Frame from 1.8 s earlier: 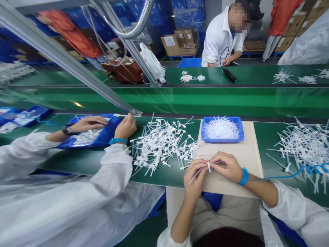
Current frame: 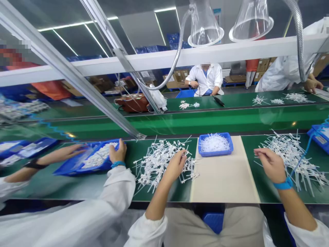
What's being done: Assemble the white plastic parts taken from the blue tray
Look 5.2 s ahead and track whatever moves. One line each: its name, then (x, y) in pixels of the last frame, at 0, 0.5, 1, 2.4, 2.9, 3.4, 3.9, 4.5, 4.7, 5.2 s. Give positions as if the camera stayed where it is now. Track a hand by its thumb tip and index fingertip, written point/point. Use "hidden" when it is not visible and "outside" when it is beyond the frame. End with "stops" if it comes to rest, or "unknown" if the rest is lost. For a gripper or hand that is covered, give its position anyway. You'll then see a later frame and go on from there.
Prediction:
white plastic connector with tubes: hidden (175, 149) (167, 142) (216, 167) (215, 167) (212, 166) (207, 165) (218, 167) (220, 167) (223, 164)
small white plastic connector: hidden hidden hidden hidden (226, 162) (231, 163) (233, 165) stops
left hand: (187, 156)/(187, 152) (178, 150)/(176, 149) (167, 144)/(164, 143) (215, 167)/(210, 162) (214, 167)/(210, 161) (211, 166)/(209, 164) (207, 165)/(206, 166) (217, 171)/(217, 171) (219, 171)/(220, 171) (225, 203)/(230, 194)
right hand: (260, 154)/(255, 152) (222, 160)/(220, 162) (221, 162)/(220, 163) (222, 165)/(220, 166) (225, 162)/(224, 164) (230, 163)/(229, 165) (233, 154)/(230, 158) (222, 166)/(219, 167) (221, 167)/(221, 169) (224, 161)/(223, 163)

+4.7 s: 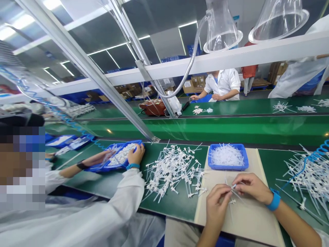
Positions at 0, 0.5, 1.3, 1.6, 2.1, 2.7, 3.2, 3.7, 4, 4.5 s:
white plastic connector with tubes: (233, 187) (236, 183) (233, 186) (230, 189) (226, 186) (222, 187) (223, 189) (224, 189) stops
left hand: (230, 192)/(233, 191) outside (231, 195)/(235, 186) (232, 194)/(229, 186) (224, 187)/(223, 185) (223, 188)/(222, 189) (225, 190)/(223, 190) (226, 190)/(225, 191) stops
right hand: (234, 188)/(233, 189) (237, 180)/(236, 181) (234, 183)/(234, 184) (231, 184)/(233, 187) (234, 178)/(231, 181) (232, 178)/(231, 178) (228, 189)/(225, 190) (227, 190)/(226, 192) stops

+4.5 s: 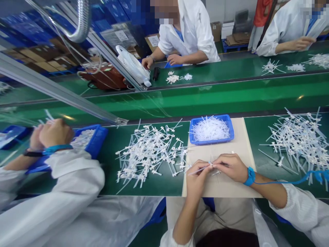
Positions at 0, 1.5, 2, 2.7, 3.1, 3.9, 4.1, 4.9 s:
white plastic connector with tubes: (211, 165) (211, 163) (210, 162) (263, 140) hidden hidden hidden hidden
small white plastic connector: (233, 152) (233, 152) (233, 152) (233, 152) (233, 152) hidden hidden (215, 157)
white plastic connector with tube: (212, 165) (212, 165) (212, 165) (212, 165) (212, 165) (209, 165) (206, 166) (204, 170)
left hand: (212, 166)/(211, 167) (210, 164)/(211, 164) (209, 164)/(208, 163) (214, 166)/(213, 156) (209, 170)/(212, 160) (204, 168)/(208, 162) (203, 168)/(206, 162) (198, 172)/(197, 166)
right hand: (213, 165)/(212, 168) (214, 164)/(213, 168) (213, 164)/(211, 162) (268, 147)/(265, 145) (271, 149)/(268, 144) (239, 147)/(240, 145) (233, 146)/(232, 143) (215, 156)/(212, 153)

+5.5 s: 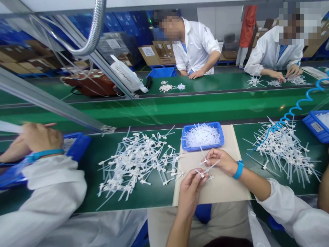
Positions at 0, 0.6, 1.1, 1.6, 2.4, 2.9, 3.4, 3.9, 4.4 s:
small white plastic connector: (205, 161) (205, 170) (201, 169) (204, 163) (216, 148) (212, 154) (207, 160) stops
thin translucent plastic tube: hidden hidden hidden hidden (200, 124) (204, 153) (203, 161) (202, 162) (201, 163)
left hand: (199, 174)/(199, 172) (202, 172)/(202, 172) (201, 171)/(202, 169) (196, 164)/(196, 157) (199, 127)/(199, 123) (206, 156)/(203, 150) (205, 162)/(206, 163) stops
right hand: (205, 164)/(208, 160) (203, 168)/(203, 166) (202, 173)/(196, 170) (204, 166)/(202, 164) (217, 147)/(213, 148) (213, 153)/(214, 152) (207, 160)/(209, 157) stops

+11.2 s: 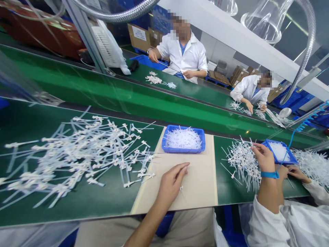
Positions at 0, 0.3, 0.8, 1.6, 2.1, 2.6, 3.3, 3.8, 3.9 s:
white plastic connector with short tube: (181, 189) (181, 189) (179, 176) (180, 177) (178, 176) (178, 176) (178, 177) stops
white plastic connector with tubes: hidden (223, 150) (196, 165) (191, 168) stops
left hand: (185, 168)/(189, 165) (186, 169)/(187, 167) (189, 171)/(190, 172) stops
right hand: (252, 146)/(252, 145) (224, 155)/(224, 150) (198, 164)/(199, 161) (192, 168)/(193, 166) (190, 168)/(190, 166) unknown

